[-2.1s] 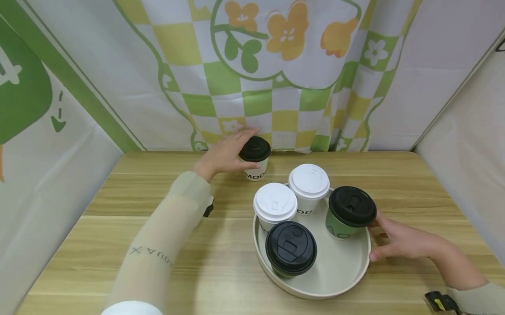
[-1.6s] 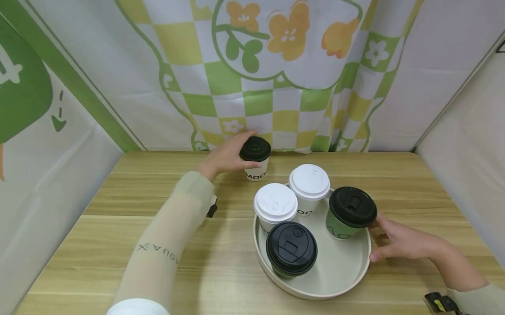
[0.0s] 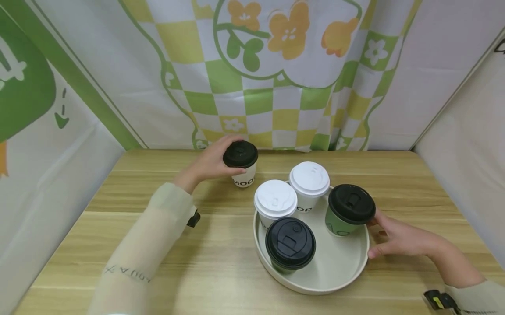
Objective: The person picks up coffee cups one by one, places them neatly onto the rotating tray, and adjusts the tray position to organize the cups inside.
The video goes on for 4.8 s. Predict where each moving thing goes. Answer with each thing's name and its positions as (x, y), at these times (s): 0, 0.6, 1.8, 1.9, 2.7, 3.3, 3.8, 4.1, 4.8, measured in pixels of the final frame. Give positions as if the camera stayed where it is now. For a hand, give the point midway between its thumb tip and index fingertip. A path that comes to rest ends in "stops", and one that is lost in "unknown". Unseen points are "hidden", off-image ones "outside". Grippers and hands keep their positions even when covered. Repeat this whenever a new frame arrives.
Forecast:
white paper coffee cup with black lid: (242, 163) (234, 173) (228, 205) (228, 205) (225, 208) stops
left hand: (239, 155) (231, 167) (225, 199) (225, 200) (222, 202) stops
right hand: (353, 225) (353, 225) (353, 228) (352, 228) (345, 201) (336, 201) (342, 208) (346, 213) (349, 221)

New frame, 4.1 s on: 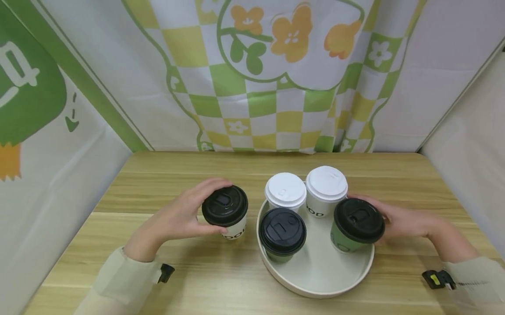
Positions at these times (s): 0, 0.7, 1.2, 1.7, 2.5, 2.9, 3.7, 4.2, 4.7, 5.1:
white paper coffee cup with black lid: (227, 212) (228, 212) (228, 212) (228, 213) (229, 215) (226, 216) (229, 218) (234, 222) (248, 230) (265, 238)
right hand: (350, 215) (354, 224) (354, 226) (355, 229) (356, 226) (356, 215) (356, 221) (357, 223) stops

